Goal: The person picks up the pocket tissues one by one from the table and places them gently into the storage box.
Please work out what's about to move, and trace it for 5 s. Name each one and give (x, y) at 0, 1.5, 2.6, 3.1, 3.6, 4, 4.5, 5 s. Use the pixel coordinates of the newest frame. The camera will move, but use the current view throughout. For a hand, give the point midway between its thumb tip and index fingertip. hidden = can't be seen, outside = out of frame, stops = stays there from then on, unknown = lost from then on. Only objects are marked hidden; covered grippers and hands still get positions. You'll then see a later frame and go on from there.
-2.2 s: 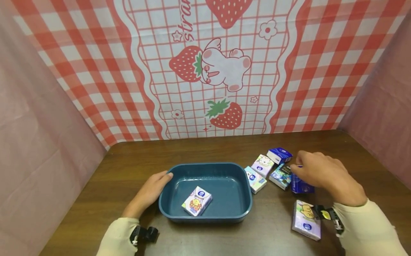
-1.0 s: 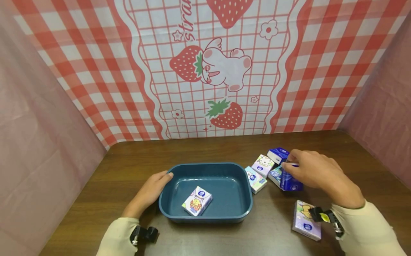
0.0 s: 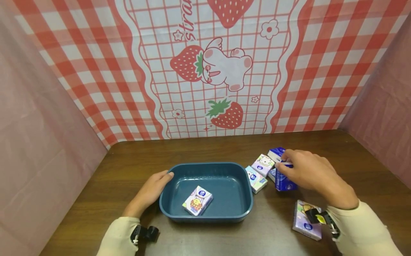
dark blue tissue pack: (286, 178) (273, 177) (266, 176) (259, 176) (253, 177) (246, 180) (235, 187) (229, 194)
right hand: (281, 162) (271, 163) (264, 165) (259, 167) (252, 167) (246, 171) (235, 179) (229, 187)

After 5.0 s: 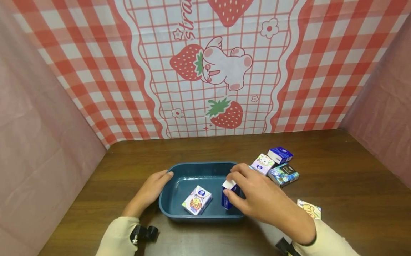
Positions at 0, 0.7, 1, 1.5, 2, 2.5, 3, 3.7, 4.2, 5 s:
right hand: (229, 187) (228, 192) (226, 194) (226, 194) (227, 194) (227, 192) (227, 193) (239, 185) (253, 180) (266, 182)

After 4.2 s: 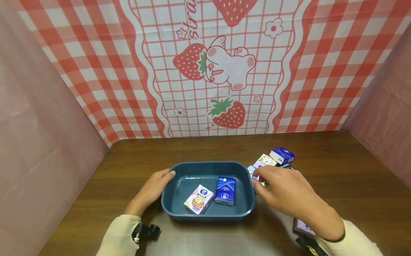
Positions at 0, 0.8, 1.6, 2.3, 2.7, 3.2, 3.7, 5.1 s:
lavender tissue pack with yellow cartoon: (304, 227) (304, 227) (304, 227) (304, 227) (304, 227) (304, 227) (310, 220) (296, 208)
right hand: (256, 180) (268, 182) (274, 188) (284, 192) (289, 196) (295, 195) (295, 197) (282, 198)

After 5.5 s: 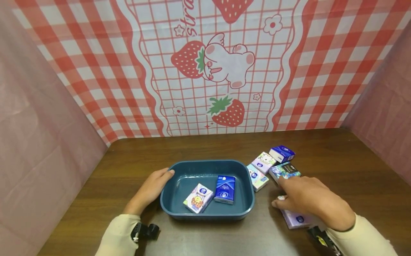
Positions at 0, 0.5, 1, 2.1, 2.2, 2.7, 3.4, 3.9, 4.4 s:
lavender tissue pack with yellow cartoon: (296, 213) (293, 212) (288, 209) (283, 204) (283, 204) (282, 203) (279, 199) (275, 196) (274, 194)
right hand: (281, 198) (278, 197) (273, 195) (271, 190) (271, 190) (269, 187) (268, 182) (266, 181) (265, 179)

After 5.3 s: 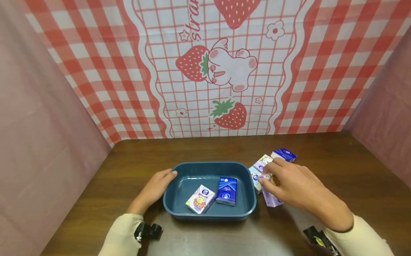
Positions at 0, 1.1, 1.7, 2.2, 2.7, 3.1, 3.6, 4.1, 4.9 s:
lavender tissue pack with yellow cartoon: (272, 191) (258, 186) (251, 184) (244, 183) (234, 185) (225, 183) (219, 179) (217, 177) (212, 179)
right hand: (265, 177) (253, 174) (246, 172) (239, 171) (231, 175) (223, 175) (218, 176) (216, 177) (225, 172)

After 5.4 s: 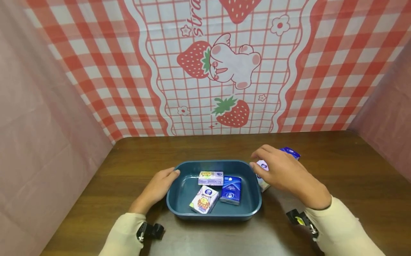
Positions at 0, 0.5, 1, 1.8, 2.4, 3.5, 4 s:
right hand: (254, 163) (271, 159) (274, 161) (278, 163) (277, 167) (283, 176) (283, 177)

